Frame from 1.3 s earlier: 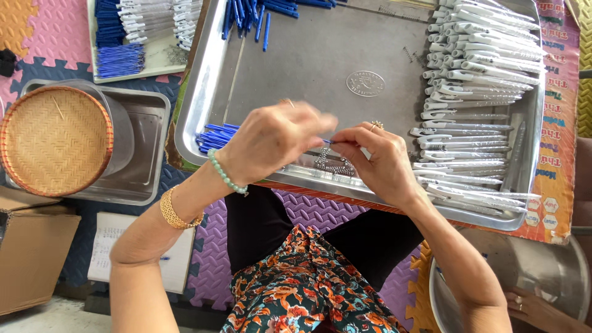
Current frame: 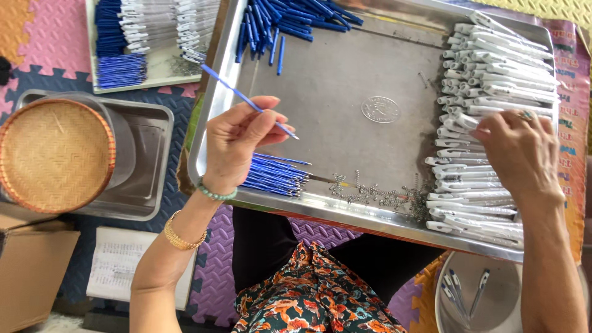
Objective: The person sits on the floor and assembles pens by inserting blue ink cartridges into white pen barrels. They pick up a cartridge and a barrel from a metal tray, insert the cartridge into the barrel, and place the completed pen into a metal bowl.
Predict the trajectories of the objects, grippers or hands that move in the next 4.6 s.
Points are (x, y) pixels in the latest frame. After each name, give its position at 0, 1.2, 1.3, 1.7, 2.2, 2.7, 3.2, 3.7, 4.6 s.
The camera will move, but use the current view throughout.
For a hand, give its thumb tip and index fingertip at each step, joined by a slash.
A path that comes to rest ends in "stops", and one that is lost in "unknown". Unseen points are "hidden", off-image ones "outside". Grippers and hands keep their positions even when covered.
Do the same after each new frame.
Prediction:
blue ink cartridge: (250, 102) (243, 89) (251, 92) hidden hidden hidden hidden (426, 140) (449, 152)
white pen barrel: (474, 124) (327, 144) (321, 141) (279, 118) (249, 105) (302, 124) (328, 142) (294, 140) (358, 158)
dark blue pen plunger: (280, 56) (280, 56) (280, 56) (280, 56) (297, 74) (318, 120) (370, 127) (492, 129) (552, 162)
left hand: (271, 117)/(276, 102) (273, 107)/(279, 86) (278, 112)/(283, 93) (279, 119)/(277, 92) (257, 115)/(256, 79) (302, 141)/(313, 104) (323, 152)/(343, 122) (323, 153)/(320, 152) (360, 173)/(375, 151)
right hand: (471, 135)/(481, 121) (332, 151)/(331, 140) (326, 148)/(326, 138) (294, 111)/(290, 108) (301, 71)/(306, 69) (325, 125)/(313, 104) (348, 132)/(347, 121) (467, 123)/(479, 129) (518, 146)/(518, 151)

